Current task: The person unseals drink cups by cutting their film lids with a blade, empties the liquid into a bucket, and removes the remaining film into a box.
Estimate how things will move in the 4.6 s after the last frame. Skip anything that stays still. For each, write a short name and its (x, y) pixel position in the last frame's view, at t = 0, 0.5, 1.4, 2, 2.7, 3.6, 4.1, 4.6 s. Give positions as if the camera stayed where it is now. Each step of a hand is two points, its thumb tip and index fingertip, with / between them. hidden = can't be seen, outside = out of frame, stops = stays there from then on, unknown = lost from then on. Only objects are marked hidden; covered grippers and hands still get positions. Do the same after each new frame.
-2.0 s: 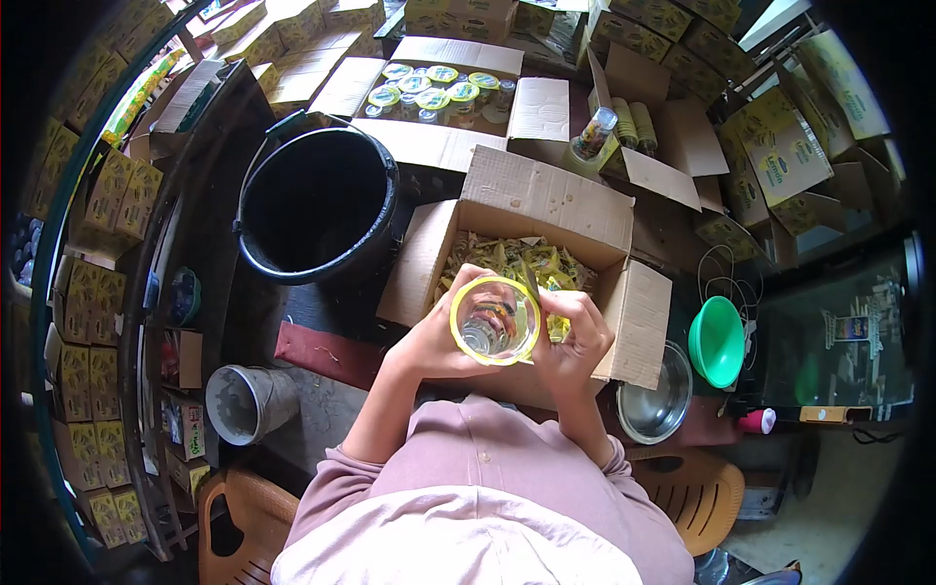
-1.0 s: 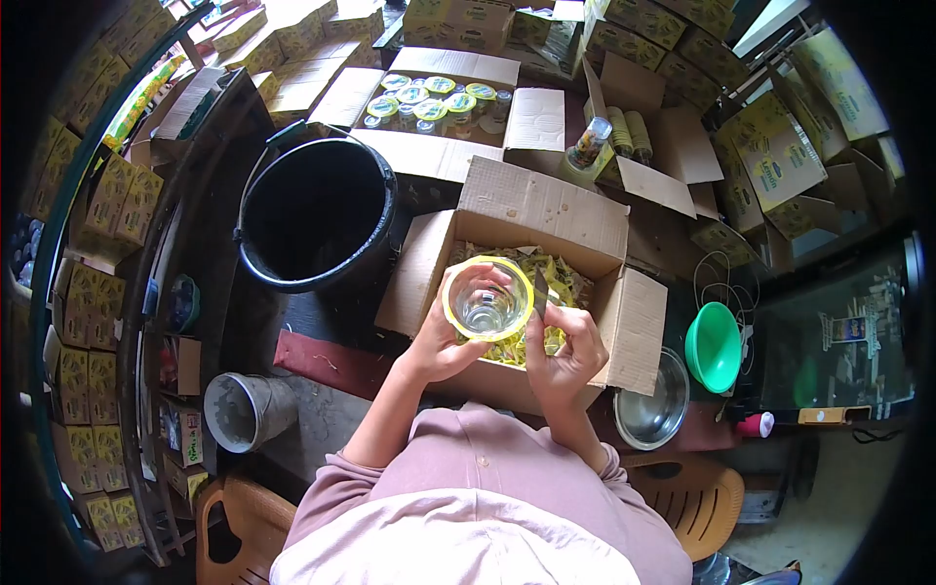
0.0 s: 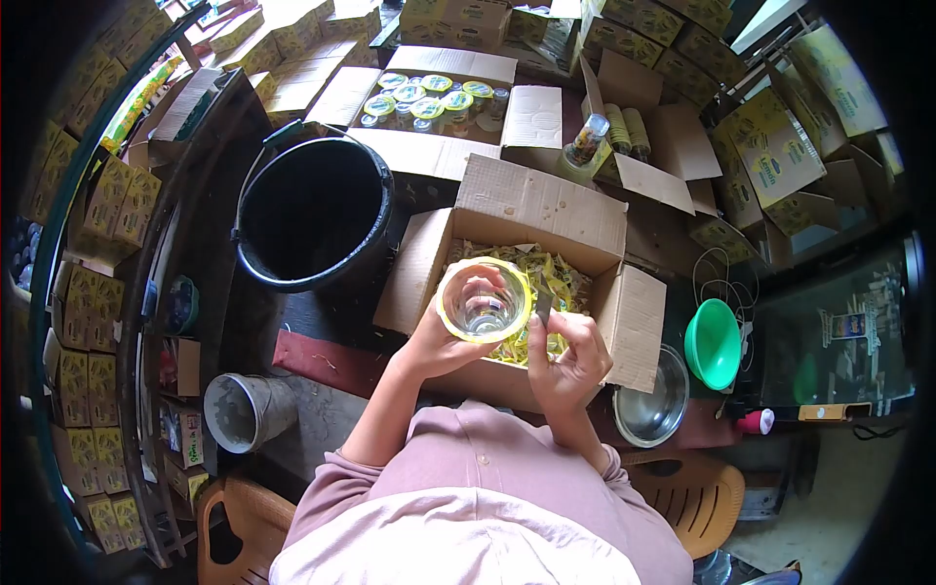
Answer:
clear plastic cup with yellow rim: (484, 301) (483, 296) (497, 311) (493, 307) (492, 301) (499, 320) stops
small metal blade: (543, 306) (537, 309) (547, 283) (547, 298) (546, 310) (549, 293) (554, 302) (552, 300)
left hand: (505, 342)/(493, 268) (510, 333)/(479, 264) (515, 347)/(496, 280) (512, 346)/(481, 271) (504, 341)/(488, 265) (510, 361)/(507, 287) (507, 350)/(502, 276) (505, 350)/(500, 279)

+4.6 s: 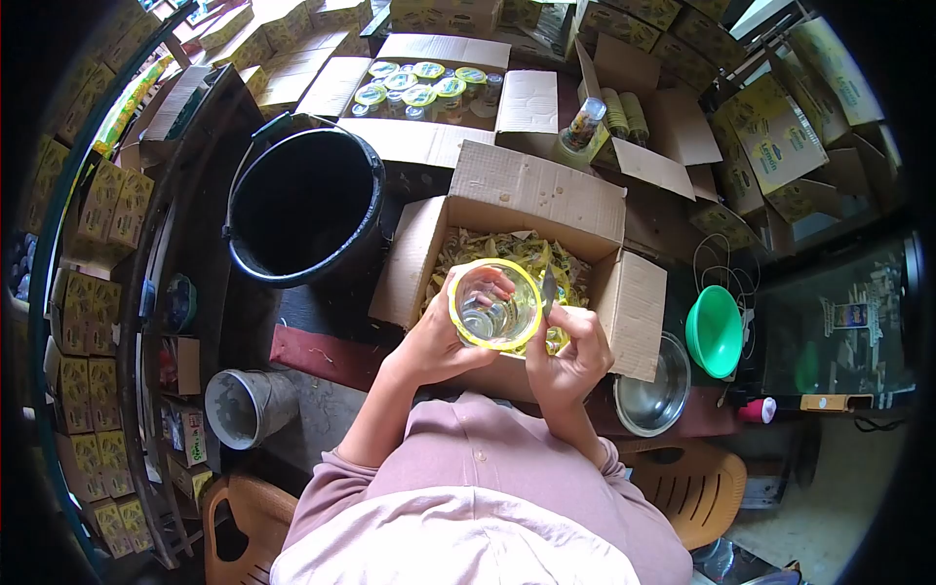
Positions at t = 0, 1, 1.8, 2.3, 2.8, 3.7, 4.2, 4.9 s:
clear plastic cup with yellow rim: (494, 306) (470, 277) (492, 298) (492, 299) (502, 313) (506, 316) (492, 299) (502, 309)
left hand: (500, 343)/(494, 269) (483, 313)/(464, 246) (499, 336)/(489, 264) (499, 341)/(489, 263) (500, 352)/(502, 279) (522, 356)/(516, 285) (514, 347)/(493, 269) (511, 349)/(502, 275)

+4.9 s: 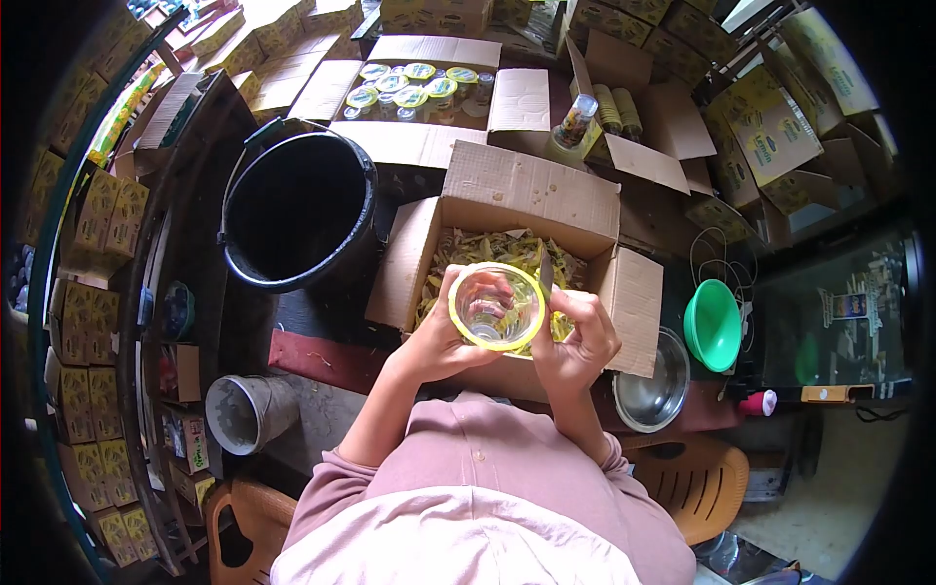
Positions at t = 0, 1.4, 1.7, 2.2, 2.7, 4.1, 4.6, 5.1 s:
left hand: (506, 349)/(495, 275) (513, 335)/(488, 256) (514, 338)/(492, 262) (508, 339)/(492, 263) (507, 348)/(505, 277) (506, 351)/(505, 275) (500, 331)/(493, 257) (510, 336)/(496, 263)

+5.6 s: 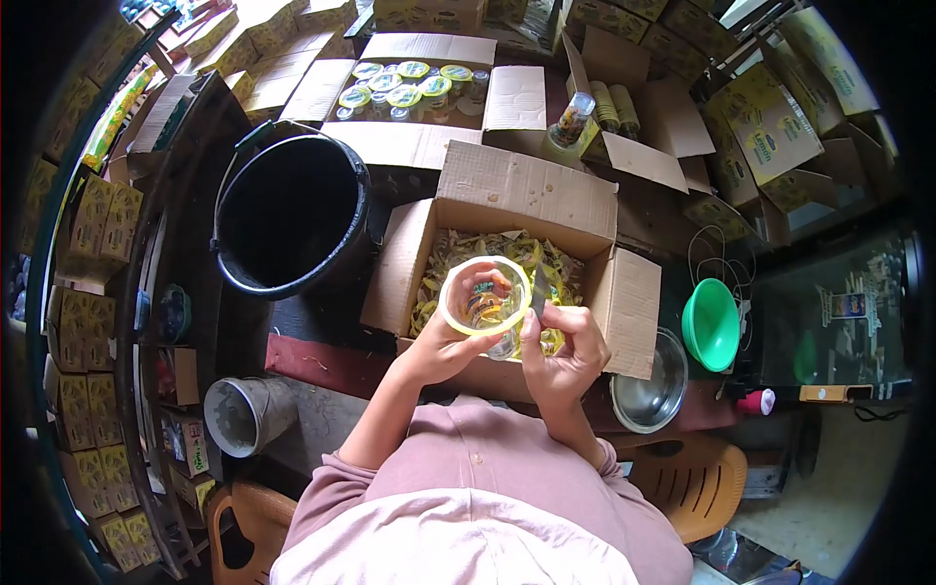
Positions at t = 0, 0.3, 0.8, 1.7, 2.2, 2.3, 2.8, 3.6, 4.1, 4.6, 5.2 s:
clear plastic cup with yellow rim: (487, 303) (488, 298) (496, 269) (490, 285) (495, 302) (502, 313) (487, 312) (478, 328) (476, 322) (487, 333) (475, 316)
small metal blade: (538, 292) (538, 283) (545, 250) (541, 266) (545, 289) (550, 288) (568, 295) (553, 323) (530, 330) (536, 312) (551, 307)
left hand: (505, 338)/(492, 263) (503, 337)/(494, 264) (510, 308)/(504, 239) (513, 321)/(490, 249) (507, 338)/(498, 272) (506, 344)/(503, 281) (484, 329)/(488, 267) (508, 360)/(487, 289) (509, 353)/(480, 281) (505, 365)/(492, 288) (502, 351)/(482, 281)
right hand: (529, 317)/(542, 313) (532, 309)/(541, 300) (539, 272)/(550, 263) (536, 288)/(546, 280) (539, 313)/(550, 306) (543, 314)/(555, 307) (554, 321)/(566, 320) (546, 344)/(560, 331) (524, 346)/(535, 338) (531, 332)/(540, 321) (539, 336)/(555, 319)

